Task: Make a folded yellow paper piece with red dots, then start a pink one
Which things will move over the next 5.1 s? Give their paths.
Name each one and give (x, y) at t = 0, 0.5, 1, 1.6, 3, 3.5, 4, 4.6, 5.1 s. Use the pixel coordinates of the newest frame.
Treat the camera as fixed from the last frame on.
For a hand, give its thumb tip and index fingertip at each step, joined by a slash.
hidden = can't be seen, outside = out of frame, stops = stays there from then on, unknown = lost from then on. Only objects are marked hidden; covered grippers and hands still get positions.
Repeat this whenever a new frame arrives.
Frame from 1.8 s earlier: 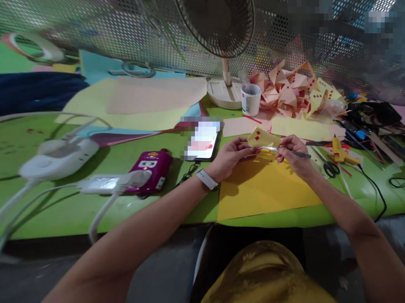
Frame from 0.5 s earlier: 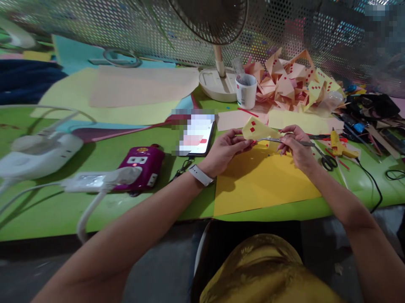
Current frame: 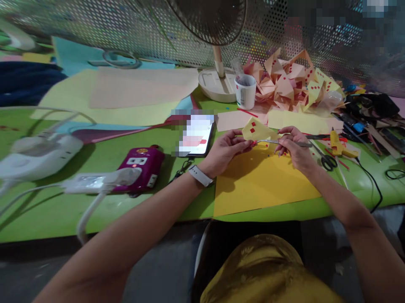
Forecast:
folded yellow paper with red diamonds: (258, 131) (262, 136) (263, 137) (267, 140) (269, 143) (268, 144) (265, 145) (267, 145) (269, 143)
left hand: (252, 143)/(244, 135) (252, 140)/(244, 139) (256, 143)/(250, 144) (257, 145)/(255, 144) (258, 146)/(255, 147) (261, 146)/(255, 152) (262, 149)/(253, 156) (262, 151)/(250, 153) (259, 144)/(254, 148)
right hand: (277, 138)/(280, 134) (281, 135)/(286, 131) (278, 139)/(283, 134) (278, 139)/(283, 135) (279, 136)/(276, 131) (269, 144)/(269, 141) (269, 145)/(268, 141) (271, 144)/(268, 140) (272, 142)/(271, 138)

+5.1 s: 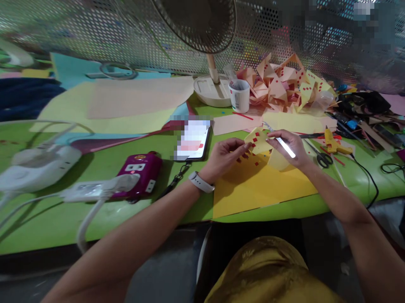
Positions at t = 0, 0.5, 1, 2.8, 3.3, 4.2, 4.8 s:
folded yellow paper with red diamonds: (265, 144) (265, 144) (265, 143) (253, 144) (237, 130) (225, 125) (230, 125)
metal tweezers: (281, 142) (281, 143) (281, 142) (279, 143) (288, 133) (299, 158) (299, 158)
yellow hot glue gun: (333, 144) (333, 144) (333, 144) (333, 144) (333, 144) (329, 140) (308, 140)
left hand: (254, 145)/(250, 149) (253, 142)/(248, 148) (256, 146)/(249, 152) (226, 125)/(240, 142) (250, 142)/(248, 146) (243, 134)/(241, 136) (248, 137)/(244, 138)
right hand: (267, 142)/(266, 139) (268, 141)/(266, 138) (267, 141)/(266, 138) (266, 143)/(263, 138) (276, 133)/(268, 126) (325, 150)/(317, 136) unknown

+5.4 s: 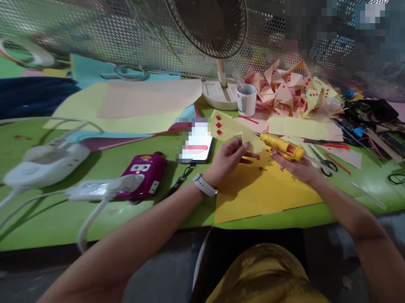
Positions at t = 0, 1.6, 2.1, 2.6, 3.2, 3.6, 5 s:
metal tweezers: (289, 163) (289, 163) (289, 163) (289, 163) (289, 163) (289, 163) (306, 152)
yellow hot glue gun: (282, 146) (280, 149) (279, 149) (285, 150) (348, 154) (338, 152) (344, 155)
left hand: (255, 144)/(250, 147) (259, 148)/(252, 150) (259, 148)/(253, 149) (258, 146)/(252, 149) (256, 144)/(248, 147) (251, 141)/(246, 143) (252, 140)/(240, 145)
right hand: (271, 158)/(272, 155) (268, 157)/(269, 154) (267, 157)/(269, 156) (279, 156)/(282, 153) (342, 160)/(347, 154) (341, 157)/(337, 147) (290, 152)/(298, 156)

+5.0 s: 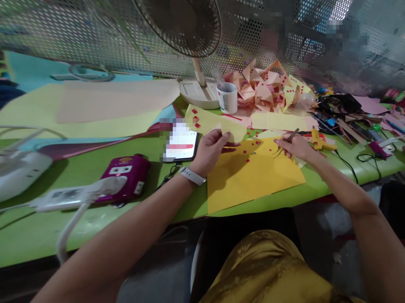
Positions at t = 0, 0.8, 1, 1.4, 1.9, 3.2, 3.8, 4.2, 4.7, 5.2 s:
folded yellow paper with red diamonds: (215, 124) (217, 126) (220, 129) (222, 131) (215, 129) stops
metal tweezers: (287, 141) (269, 137) (269, 137) (265, 143) (269, 139) (267, 135) (266, 135) (267, 134) (268, 133) (269, 132)
left hand: (235, 134)/(225, 140) (234, 135)/(228, 139) (234, 137)/(228, 140) (234, 138)/(227, 141) (228, 135)/(223, 137) stops
right hand: (273, 143)/(280, 147) (259, 133)/(263, 134) (256, 135)/(260, 137) (253, 144)/(256, 143) (256, 138)/(260, 139) (258, 131)/(261, 132) (257, 130)/(260, 132) (258, 130)/(261, 131) (260, 127)/(263, 130) (261, 126)/(264, 130)

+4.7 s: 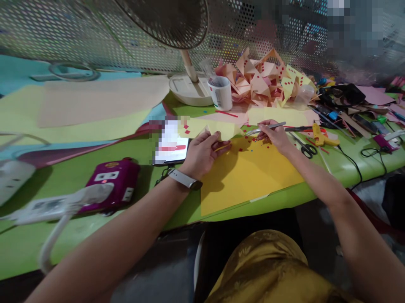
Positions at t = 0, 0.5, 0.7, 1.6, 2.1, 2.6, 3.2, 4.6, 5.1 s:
folded yellow paper with red diamonds: (208, 128) (207, 128) (207, 129) (222, 128) (224, 130) (220, 130) (219, 132) (225, 134) (225, 134)
metal tweezers: (266, 129) (267, 128) (266, 128) (273, 124) (272, 127) (276, 129) (272, 132) (272, 132) (275, 131)
left hand: (222, 133)/(216, 135) (222, 133)/(217, 135) (222, 134)/(216, 135) (239, 140)/(236, 138) (243, 144)/(241, 141) (241, 141)/(237, 140) (241, 141)/(239, 140) (245, 145)/(244, 139) (245, 145)/(244, 141)
right hand: (257, 123)/(260, 126) (258, 122)/(262, 126) (257, 122)/(261, 125) (264, 114)/(267, 114) (260, 117)/(265, 118) (262, 121)/(267, 118) (261, 124)/(265, 123) (260, 125)/(266, 123) (263, 124)/(267, 121)

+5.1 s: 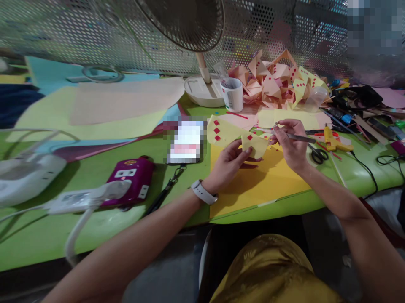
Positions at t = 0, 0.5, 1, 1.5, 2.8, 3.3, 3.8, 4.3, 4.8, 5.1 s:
folded yellow paper with red diamonds: (236, 136) (240, 137) (243, 139) (239, 137) (239, 131) (234, 133) (231, 131) stops
metal tweezers: (287, 135) (274, 139) (275, 144) (276, 140) (275, 140) (278, 137) (277, 150) stops
yellow hot glue gun: (332, 141) (332, 141) (332, 141) (332, 141) (332, 141) (332, 141) (332, 141) (330, 140) (337, 130) (318, 117)
small red paper diamond: (250, 137) (251, 138) (251, 139) (252, 140) (251, 138) (246, 136) (245, 133) (242, 130) stops
left hand: (255, 148)/(254, 144) (259, 153)/(259, 147) (261, 156)/(260, 152) (257, 152)/(258, 147) (252, 148)/(251, 141) (250, 145)/(247, 143) (247, 144)/(245, 140) (247, 142)/(241, 138) (251, 144)/(245, 141) (250, 144)/(246, 144)
right hand: (275, 127)/(278, 124) (255, 143)/(258, 139) (255, 145)/(258, 146) (257, 141)/(259, 142) (255, 145)/(258, 141) (277, 142)/(269, 142) (279, 145)/(269, 138) (334, 142)/(331, 134) (337, 139)/(339, 128) (306, 123)/(305, 121)

